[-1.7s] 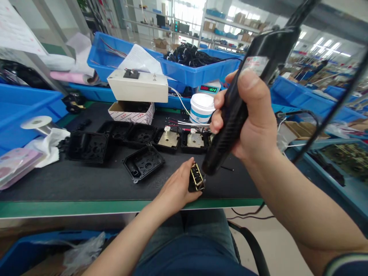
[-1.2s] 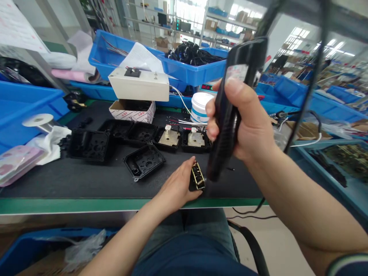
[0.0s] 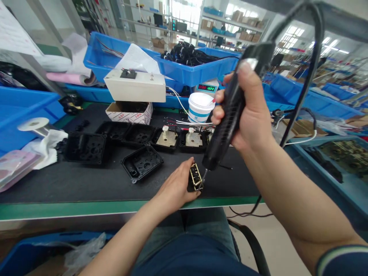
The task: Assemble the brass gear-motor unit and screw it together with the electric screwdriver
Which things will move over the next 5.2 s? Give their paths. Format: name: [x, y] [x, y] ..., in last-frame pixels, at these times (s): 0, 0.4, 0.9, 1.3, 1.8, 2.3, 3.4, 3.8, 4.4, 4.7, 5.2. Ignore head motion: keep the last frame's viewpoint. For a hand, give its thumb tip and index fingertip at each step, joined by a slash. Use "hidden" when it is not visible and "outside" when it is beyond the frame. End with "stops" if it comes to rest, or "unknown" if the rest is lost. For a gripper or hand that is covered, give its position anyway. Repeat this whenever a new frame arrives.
black electric screwdriver: [233, 106] [296, 155] [264, 154] [256, 153] [252, 153] [267, 152] [272, 156] [282, 160] [272, 164] [268, 163] [263, 163]
left hand: [198, 193]/[196, 159] [196, 186]/[197, 177] [195, 184]/[198, 166] [196, 185]/[198, 166] [198, 185]/[198, 166] [198, 187]/[194, 161] [199, 190]/[197, 163] [197, 184]/[197, 183] stops
right hand: [253, 59]/[234, 81] [335, 139]/[314, 135] [292, 142]/[276, 142] [279, 140]/[264, 140] [275, 138]/[260, 139] [295, 143]/[279, 140] [304, 149]/[285, 145] [316, 158]/[290, 143] [304, 154]/[284, 149] [297, 154]/[279, 149] [294, 153]/[275, 150]

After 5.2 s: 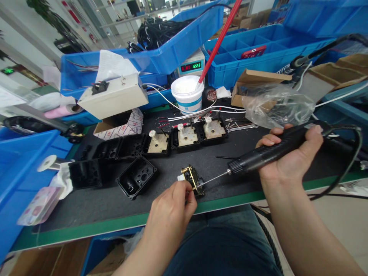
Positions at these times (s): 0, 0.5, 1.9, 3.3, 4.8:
black electric screwdriver: [275, 150] [272, 137] [318, 154] [265, 146] [268, 146]
brass gear-motor unit: [191, 181] [192, 182] [191, 183] [195, 175] [196, 175]
left hand: [188, 194]/[191, 195] [203, 197]/[183, 159] [195, 178]/[190, 162] [205, 182]/[195, 156] [205, 180]/[193, 155]
right hand: [325, 126]/[291, 128] [312, 118]/[286, 121] outside/[332, 128] [298, 123]/[277, 127] [309, 123]/[282, 126]

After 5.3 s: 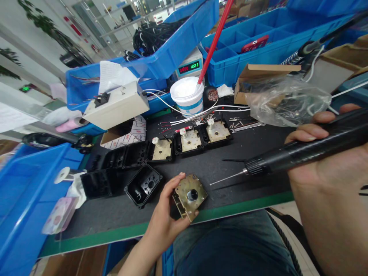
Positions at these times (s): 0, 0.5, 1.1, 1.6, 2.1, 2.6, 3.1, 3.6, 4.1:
black electric screwdriver: [313, 146] [293, 142] [272, 128] [269, 131] [269, 131] [273, 130] [291, 143] [289, 143] [281, 141]
brass gear-motor unit: [190, 197] [185, 193] [192, 192] [192, 191] [192, 192] [195, 193] [190, 186] stops
left hand: [193, 211]/[180, 180] [191, 200]/[179, 175] [198, 198]/[188, 173] [199, 196]/[188, 173] [199, 196]/[189, 174] [203, 200]/[192, 174] [190, 185]/[185, 168] [190, 184]/[184, 168] [189, 180]/[186, 168]
right hand: outside/[347, 113] outside/[345, 90] [319, 97]/[276, 103] [313, 104]/[273, 107] [312, 104]/[271, 107] [320, 104]/[274, 106] [338, 123]/[297, 120] [332, 124]/[292, 120] [330, 116]/[287, 116]

